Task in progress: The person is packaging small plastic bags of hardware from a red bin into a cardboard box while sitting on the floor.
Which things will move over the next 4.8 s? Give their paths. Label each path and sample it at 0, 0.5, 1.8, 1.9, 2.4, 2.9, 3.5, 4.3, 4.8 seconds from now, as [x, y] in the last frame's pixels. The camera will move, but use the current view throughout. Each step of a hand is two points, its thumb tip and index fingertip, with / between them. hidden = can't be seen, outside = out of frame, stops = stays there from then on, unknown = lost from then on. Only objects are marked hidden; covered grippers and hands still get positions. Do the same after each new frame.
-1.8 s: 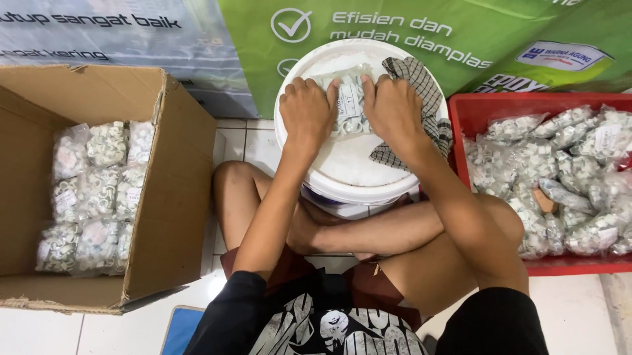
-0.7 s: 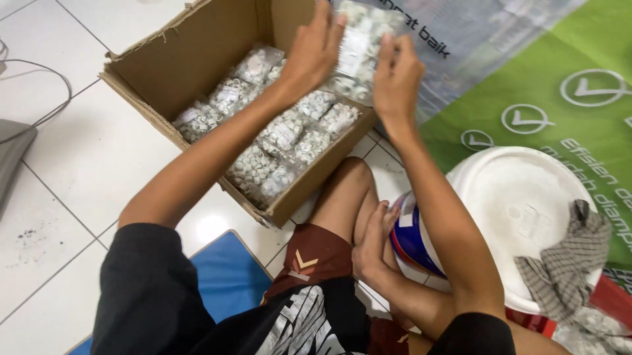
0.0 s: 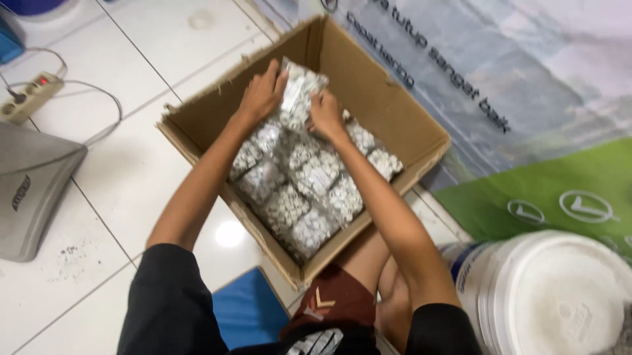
clear bag of white hardware clips: [299, 94] [280, 112] [283, 136] [285, 138] [274, 125] stops
left hand: [286, 72]/[279, 76] [265, 97]/[266, 93] [276, 123]/[283, 115] [277, 125]/[283, 114] [426, 212]/[433, 178] [540, 338]/[557, 308] outside outside outside
right hand: [313, 91]/[313, 105] [282, 124]/[281, 128] [296, 136]/[295, 124] [315, 138]/[313, 122] [485, 216]/[504, 193] [561, 339]/[589, 323] outside outside outside

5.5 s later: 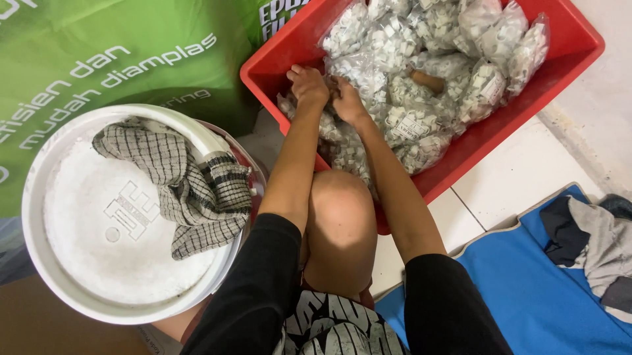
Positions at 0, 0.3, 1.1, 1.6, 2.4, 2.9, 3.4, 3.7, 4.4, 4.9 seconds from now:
clear bag of white hardware clips: [329, 99] [331, 94] [337, 77] [349, 52] [69, 284] [81, 288] [83, 274] [102, 265] [104, 269] [102, 273]
gray checkered cloth: [186, 183] [186, 183] [186, 183] [186, 183] [185, 178] [185, 174] [172, 195] [206, 196] [209, 202] [198, 195]
left hand: [314, 89]/[305, 73] [319, 82]/[306, 70] [310, 41]/[306, 56] [337, 34]/[330, 31] [58, 319]/[21, 303] [94, 305]/[58, 250] [102, 290]/[36, 245] [115, 285]/[62, 233] [120, 284]/[53, 243] [120, 287]/[54, 251]
right hand: [334, 91]/[327, 76] [335, 95]/[326, 75] [347, 63]/[343, 59] [366, 46]/[371, 45] [132, 271]/[114, 222] [91, 197]/[70, 154] [41, 206]/[34, 200] [134, 212]/[88, 225] [136, 229]/[103, 236] [121, 220]/[97, 220]

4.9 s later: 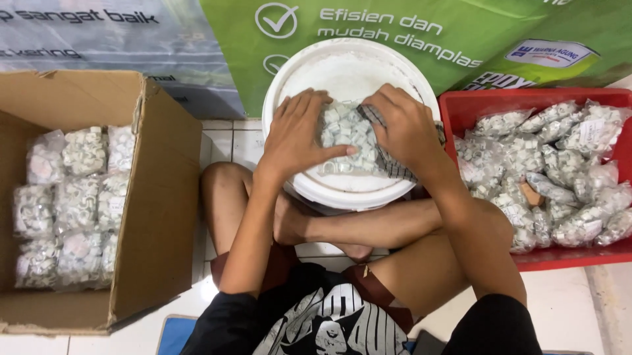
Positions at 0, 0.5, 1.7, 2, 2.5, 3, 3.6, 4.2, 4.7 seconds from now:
clear bag of white hardware clips: [347, 137] [350, 138] [352, 134] [354, 123] [353, 119] [357, 121] [359, 108] stops
gray checkered cloth: [391, 144] [392, 141] [396, 147] [394, 154] [397, 161] [400, 155] [401, 152] [400, 157] [401, 158]
left hand: [355, 153]/[331, 102] [352, 159]/[333, 110] [354, 167]/[343, 105] [353, 158]/[352, 97] [356, 154]/[343, 91] [356, 155]/[346, 92] [352, 143]/[345, 77] stops
right hand: [375, 117]/[365, 106] [383, 137]/[369, 125] [369, 104]/[365, 95] [377, 141]/[367, 136] [373, 129]/[362, 118] [384, 115]/[375, 107] [389, 97]/[382, 82] [383, 105]/[372, 99] [385, 102]/[374, 99]

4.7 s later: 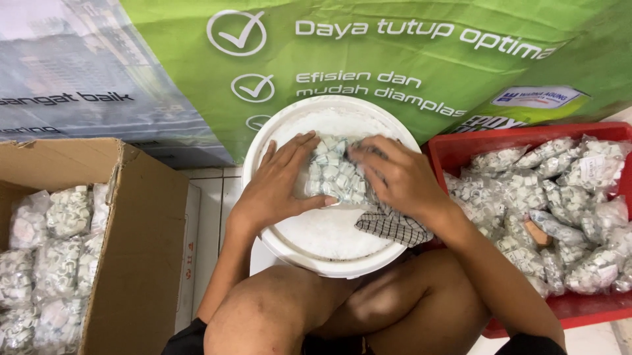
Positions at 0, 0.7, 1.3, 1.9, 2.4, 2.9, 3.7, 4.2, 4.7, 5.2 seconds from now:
right hand: [365, 164]/[354, 161] [361, 171]/[347, 164] [365, 165]/[355, 157] [365, 158]/[353, 155] [359, 160]/[343, 154] [354, 171]/[338, 169] [333, 166]/[315, 162] [337, 180]/[316, 176] [342, 186]/[323, 183] [346, 186]/[327, 183]

